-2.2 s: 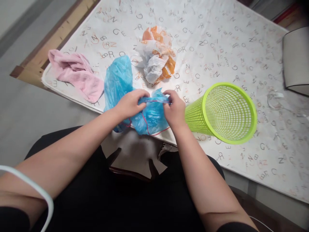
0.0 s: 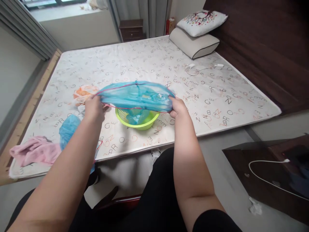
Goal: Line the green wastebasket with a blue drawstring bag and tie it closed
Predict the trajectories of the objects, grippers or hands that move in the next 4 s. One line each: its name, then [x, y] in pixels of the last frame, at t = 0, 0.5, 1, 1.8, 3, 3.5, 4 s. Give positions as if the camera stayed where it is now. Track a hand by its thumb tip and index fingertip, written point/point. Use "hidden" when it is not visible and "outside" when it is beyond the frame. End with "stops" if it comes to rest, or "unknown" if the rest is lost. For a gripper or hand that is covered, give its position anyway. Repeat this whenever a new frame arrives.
blue drawstring bag: [137, 99] [135, 115] [138, 111] [135, 113] [128, 119] [125, 113] [126, 114]
green mesh wastebasket: [138, 115] [138, 115] [138, 115] [138, 115] [128, 119] [123, 113] [125, 114]
left hand: [105, 97]/[103, 93] [114, 121]/[114, 123] [118, 118]/[115, 104] [121, 101]/[122, 96] unknown
right hand: [167, 96]/[165, 93] [164, 112]/[163, 112] [159, 103]/[154, 96] [159, 99]/[157, 95] [146, 97]/[147, 94] [142, 107]/[140, 102] [142, 108]/[141, 101]

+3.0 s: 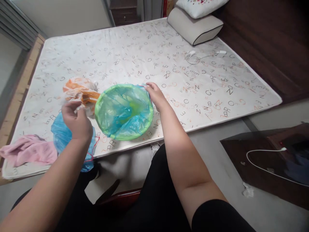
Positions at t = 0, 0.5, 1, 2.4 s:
blue drawstring bag: [125, 113] [121, 107] [123, 108] [93, 153]
green mesh wastebasket: [125, 113] [119, 107] [122, 108] [65, 167]
right hand: [143, 88]/[144, 85] [139, 99]/[137, 94] [140, 100]/[138, 93] unknown

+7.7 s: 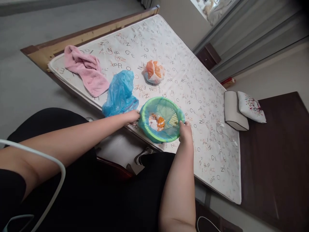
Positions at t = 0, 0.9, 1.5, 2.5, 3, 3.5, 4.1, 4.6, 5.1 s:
blue drawstring bag: [161, 121] [166, 110] [163, 113] [160, 105] [159, 103] [151, 104] [148, 100] [154, 106] [159, 110]
green mesh wastebasket: [162, 121] [167, 110] [164, 113] [161, 105] [159, 103] [152, 104] [149, 100] [153, 105] [160, 111]
crumpled white and orange plastic bag: [156, 122] [160, 114] [160, 116] [158, 111] [158, 109] [154, 109] [153, 106] [155, 112] [158, 117]
left hand: [142, 117]/[143, 118] [145, 108]/[142, 111] [138, 105]/[136, 105] [151, 108]/[150, 87] [150, 111]/[151, 90] [147, 107]/[145, 89] [152, 126]/[158, 120] [150, 128]/[155, 125] [153, 138]/[160, 129]
right hand: [180, 121]/[180, 122] [183, 119]/[183, 120] [184, 118]/[184, 120] [168, 119]/[170, 117] [174, 116]/[177, 116] [168, 116]/[171, 118] [158, 118]/[160, 119] [184, 111]/[187, 112] [192, 111]/[206, 104]

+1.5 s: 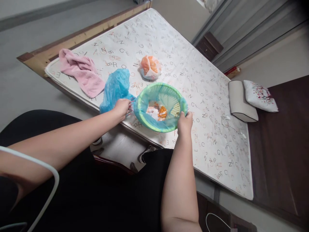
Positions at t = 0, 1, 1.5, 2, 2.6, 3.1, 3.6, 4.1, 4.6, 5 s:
blue drawstring bag: [159, 108] [154, 100] [154, 98] [146, 99] [142, 96] [148, 101] [154, 105] [159, 107] [159, 110] [159, 113]
green mesh wastebasket: [160, 108] [155, 100] [153, 98] [146, 99] [142, 96] [148, 101] [155, 106] [160, 108] [161, 108] [164, 111]
crumpled white and orange plastic bag: [157, 111] [153, 106] [153, 104] [150, 104] [148, 102] [151, 108] [154, 112] [158, 113] [159, 110] [161, 113]
left hand: [133, 102]/[130, 103] [145, 104]/[142, 81] [144, 107]/[144, 85] [142, 103]/[139, 84] [148, 122]/[154, 115] [147, 125]/[152, 122] [150, 135]/[158, 125] [153, 119]/[154, 120] [152, 102]/[154, 103] [141, 99]/[139, 97]
right hand: [182, 112]/[183, 114] [165, 114]/[167, 112] [171, 110]/[175, 110] [164, 110]/[167, 112] [154, 114]/[157, 114] [179, 104]/[183, 104] [188, 102]/[203, 94] [184, 104]/[191, 97] [185, 109]/[192, 106] [198, 112]/[203, 107]

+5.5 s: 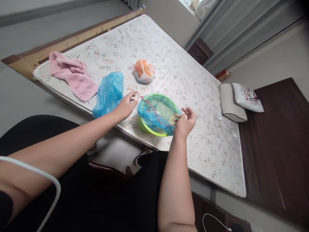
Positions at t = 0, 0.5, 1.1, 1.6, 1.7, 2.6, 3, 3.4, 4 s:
blue drawstring bag: [155, 116] [151, 124] [158, 129] [147, 130] [146, 125] [148, 115] [146, 117] [147, 120] [150, 119]
green mesh wastebasket: [158, 115] [152, 124] [149, 134] [148, 129] [149, 124] [154, 114] stops
crumpled white and orange plastic bag: [155, 118] [155, 120] [154, 125] [149, 121] [148, 119] hidden hidden hidden hidden
left hand: [138, 101]/[138, 92] [143, 107]/[144, 107] [142, 111]/[146, 103] [137, 111]/[145, 103] [135, 108]/[142, 102] [146, 87]/[146, 89] [143, 87]/[141, 103] [149, 100]/[145, 106] [153, 107]/[155, 104]
right hand: [183, 115]/[186, 108] [184, 112]/[182, 114] [128, 126]/[127, 127] [152, 117]/[148, 120] [165, 110]/[161, 111] [168, 106]/[171, 98] [156, 103]/[152, 98] [143, 104]/[146, 103] [160, 100]/[160, 101]

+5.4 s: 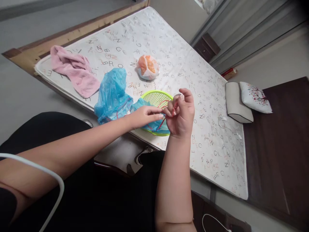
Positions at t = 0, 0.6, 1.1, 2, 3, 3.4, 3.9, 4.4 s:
left hand: [164, 118]/[166, 118] [163, 122]/[161, 128] [162, 113]/[163, 117] [162, 116]/[161, 121] [152, 104]/[153, 105] [150, 103]/[153, 104] [159, 109]/[157, 115] [155, 107]/[154, 112]
right hand: [180, 93]/[180, 90] [189, 94]/[185, 88] [178, 103]/[176, 102] [173, 106]/[172, 102] [153, 125]/[154, 126] [155, 126]/[154, 128] [156, 113]/[153, 108] [156, 114]/[155, 117]

